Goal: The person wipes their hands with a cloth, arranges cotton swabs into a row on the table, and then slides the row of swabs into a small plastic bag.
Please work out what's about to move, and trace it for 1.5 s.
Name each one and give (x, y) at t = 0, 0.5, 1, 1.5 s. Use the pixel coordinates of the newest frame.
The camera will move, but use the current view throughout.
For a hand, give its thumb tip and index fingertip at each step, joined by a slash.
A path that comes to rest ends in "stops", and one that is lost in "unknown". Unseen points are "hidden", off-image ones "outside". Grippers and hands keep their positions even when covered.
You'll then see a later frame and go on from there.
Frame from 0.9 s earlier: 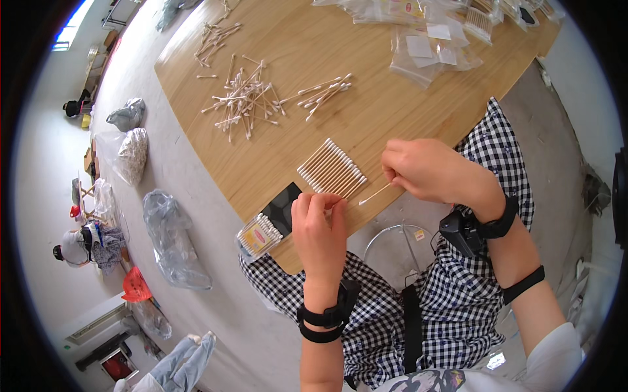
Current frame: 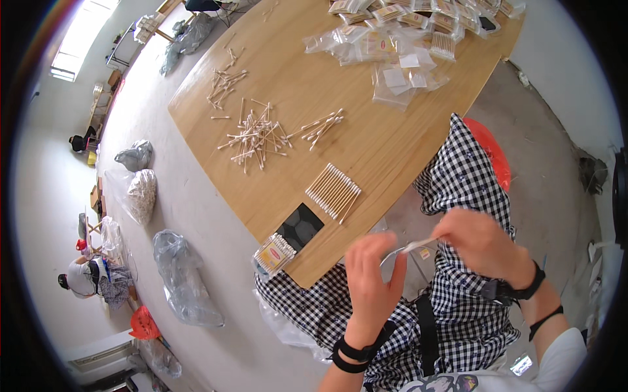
left hand: (402, 254)/(392, 238) (333, 210)/(293, 189) (298, 209)/(282, 195) (285, 205)/(279, 183)
right hand: (443, 246)/(440, 240) (515, 147)/(513, 119) (337, 147)/(324, 145) (344, 147)/(323, 150)

